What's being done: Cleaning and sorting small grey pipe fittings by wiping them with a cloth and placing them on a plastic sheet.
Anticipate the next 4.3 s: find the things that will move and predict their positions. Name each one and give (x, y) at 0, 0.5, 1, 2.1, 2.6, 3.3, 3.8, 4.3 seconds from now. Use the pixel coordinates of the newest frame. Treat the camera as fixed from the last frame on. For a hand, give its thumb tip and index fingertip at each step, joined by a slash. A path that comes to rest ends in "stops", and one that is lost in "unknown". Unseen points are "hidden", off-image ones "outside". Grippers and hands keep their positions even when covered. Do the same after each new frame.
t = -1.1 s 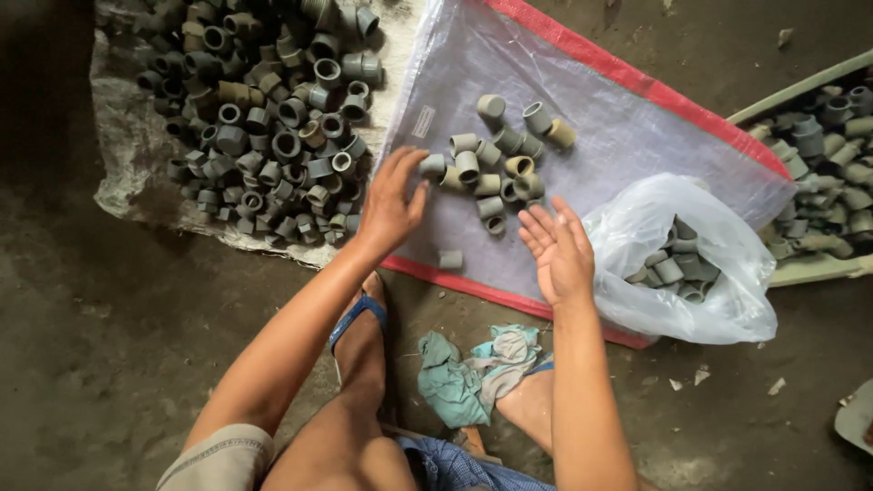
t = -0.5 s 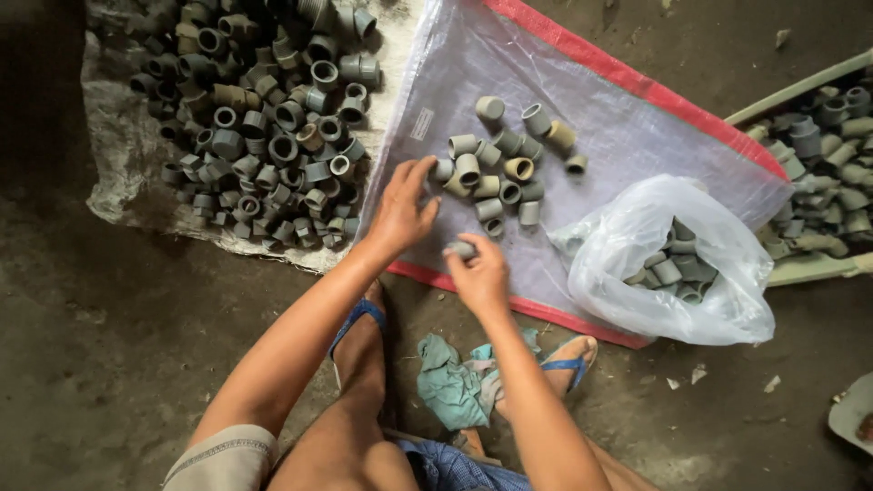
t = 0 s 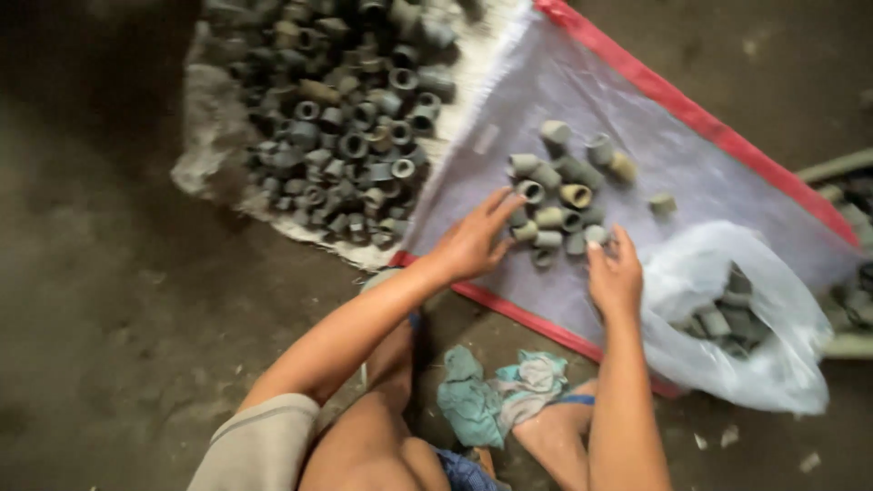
grey pipe cap: (596, 236) (568, 243) hidden hidden hidden hidden hidden hidden
grey pipe fitting: (436, 82) (436, 82) (435, 80) (447, 41) (524, 110) (615, 182) stops
grey pipe fitting: hidden hidden hidden hidden hidden hidden (427, 70) (600, 220)
left hand: (506, 244)/(521, 198) (419, 142)/(416, 140) (414, 140)/(405, 144) (399, 142)/(389, 145) (393, 132)/(386, 129) (416, 141)/(402, 116) (405, 133)/(394, 121) (402, 145)/(387, 136)
right hand: (592, 246)/(616, 231) (558, 241)/(576, 222) (426, 85)/(435, 53) (434, 45)/(439, 24) (525, 115)/(524, 117) (500, 146)/(511, 120) (419, 87)/(415, 52) (578, 210)/(596, 184)

